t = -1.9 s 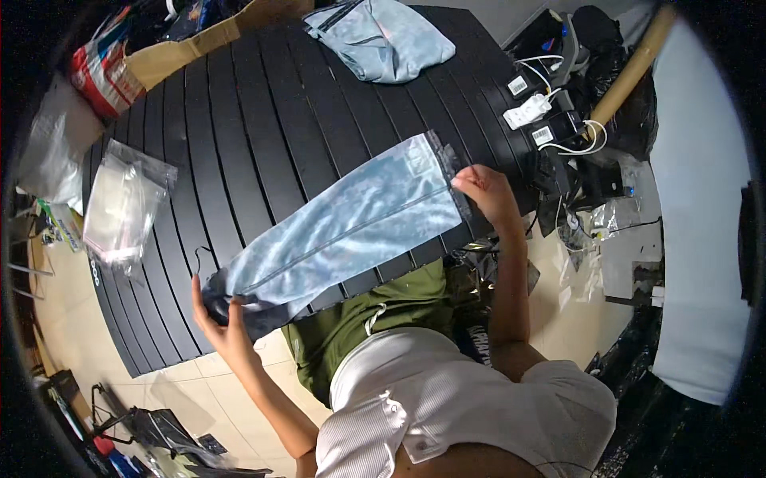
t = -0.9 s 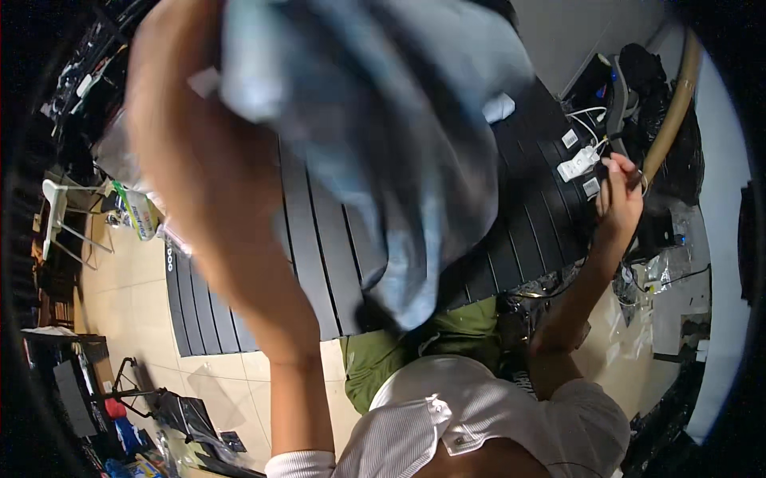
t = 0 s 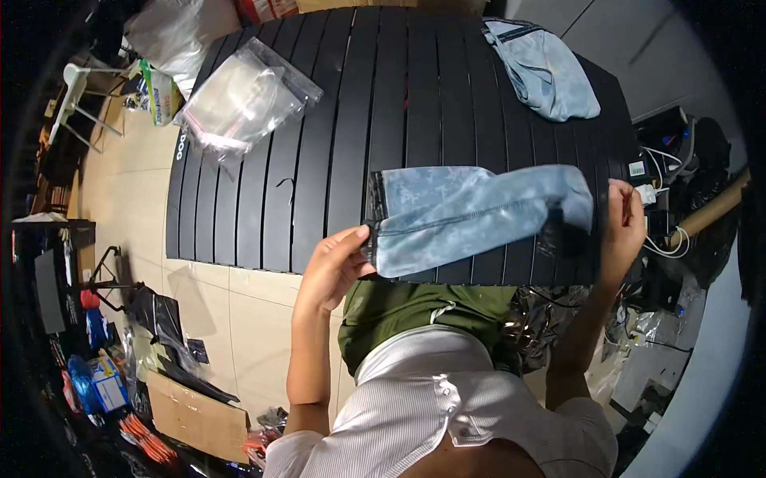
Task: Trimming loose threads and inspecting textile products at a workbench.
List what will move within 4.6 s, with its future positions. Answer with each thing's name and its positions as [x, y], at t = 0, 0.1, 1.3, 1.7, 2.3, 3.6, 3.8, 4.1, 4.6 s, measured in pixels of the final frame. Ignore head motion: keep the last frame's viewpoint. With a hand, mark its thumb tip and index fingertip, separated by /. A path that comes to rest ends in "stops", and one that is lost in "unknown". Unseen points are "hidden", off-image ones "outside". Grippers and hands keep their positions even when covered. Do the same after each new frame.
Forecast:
camouflage fabric tube with light blue inside: [485, 215] [480, 208] [475, 190] [474, 190] [473, 190] [488, 250] [472, 188] [489, 148] [451, 187]
red-handled thread snips: hidden hidden [458, 247] [481, 249] [465, 255] [677, 265] [657, 215] [654, 266] [596, 213]
left hand: [360, 226]/[375, 235] [371, 229]/[387, 235] [426, 247]/[421, 211] [424, 246]/[416, 210] [426, 251]/[419, 211] [204, 227]/[205, 200] [242, 127]/[255, 120] [246, 189]/[259, 184] [330, 203]/[335, 208]
right hand: [611, 189]/[611, 185] [594, 194]/[591, 193] [441, 257]/[458, 240] [463, 251]/[476, 241] [453, 255]/[464, 249] [677, 241]/[683, 253] [663, 188]/[672, 206] [651, 234]/[652, 232] [578, 216]/[595, 224]

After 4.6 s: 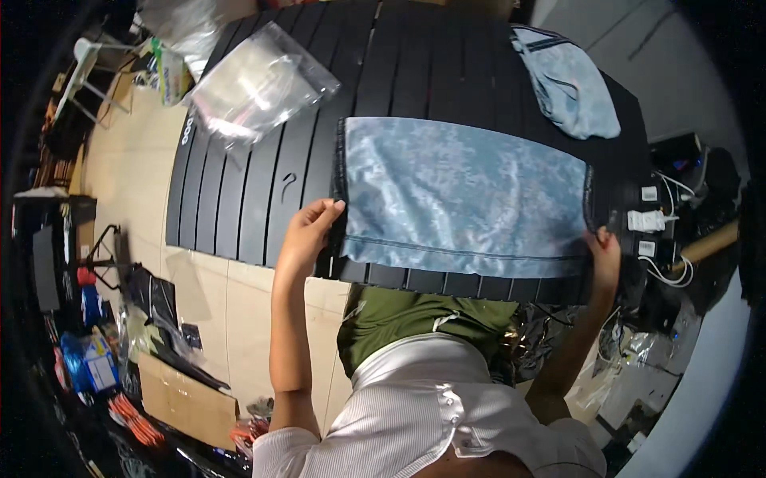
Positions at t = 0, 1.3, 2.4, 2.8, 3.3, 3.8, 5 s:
camouflage fabric tube with light blue inside: [464, 197] [447, 205] [446, 210] [448, 212] [448, 213] [448, 214] [449, 221]
red-handled thread snips: [604, 234] [411, 245] [427, 255] [430, 257] [432, 261] [431, 264] hidden
left hand: [339, 204]/[344, 209] [394, 247]/[400, 227] [404, 244]/[412, 248] [409, 252]/[415, 258] [412, 259]/[417, 256] [415, 264]/[417, 268] [374, 238]/[378, 234]
right hand: [586, 235]/[602, 244] [407, 256]/[420, 243] [425, 263]/[434, 258] [428, 266]/[438, 261] [432, 272]/[441, 268] [431, 273]/[442, 270] [422, 340]/[421, 333]

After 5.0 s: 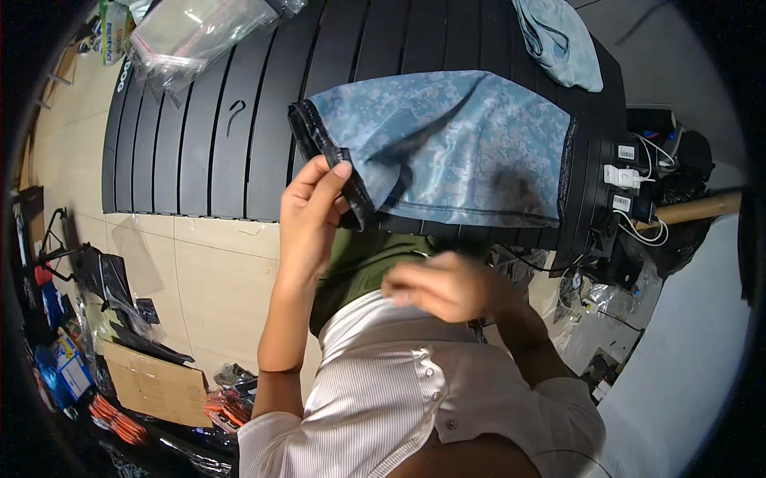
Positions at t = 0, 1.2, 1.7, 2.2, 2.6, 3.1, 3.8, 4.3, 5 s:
camouflage fabric tube with light blue inside: [440, 149] [439, 148] [447, 153] [447, 152] [464, 152] [414, 146] [457, 160] [443, 151] [473, 164]
red-handled thread snips: hidden hidden [339, 312] [591, 209] [591, 221] stops
left hand: [346, 169]/[351, 164] [300, 96]/[310, 87] [286, 94]/[292, 105] [291, 121]/[291, 128] [303, 152]/[296, 130] [475, 216]/[467, 191] [520, 328]/[528, 317] [475, 118]/[472, 107] [187, 76]/[178, 47]
right hand: [409, 293]/[406, 284] [357, 272]/[347, 266] [360, 305]/[340, 297] [573, 197]/[584, 204] [544, 198]/[556, 200] [490, 235]/[497, 221] [450, 93]/[421, 74] [447, 27]/[442, 43] [632, 185]/[614, 179]

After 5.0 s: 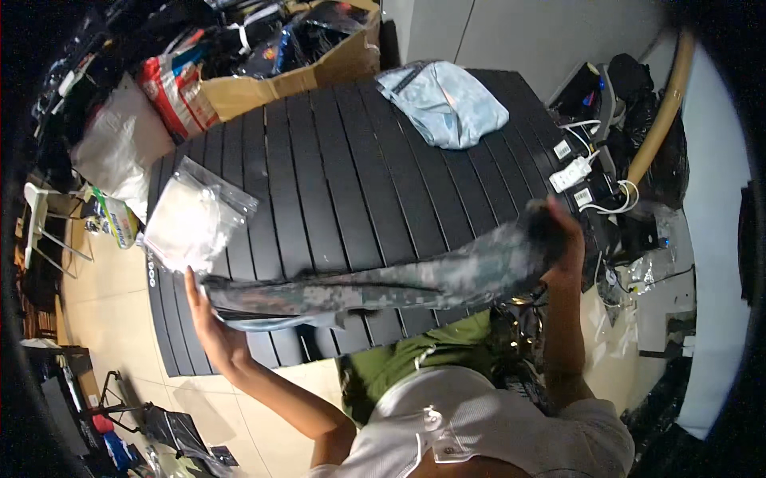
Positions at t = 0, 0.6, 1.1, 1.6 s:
camouflage fabric tube with light blue inside: [389, 284] [394, 262] [398, 267] [407, 245]
left hand: [206, 286]/[190, 263] [323, 273]/[278, 249] [271, 280]/[249, 268] [243, 257]/[237, 234]
right hand: [550, 194]/[528, 205] [479, 261]/[483, 261] [494, 215]/[481, 213] [525, 183]/[513, 183]

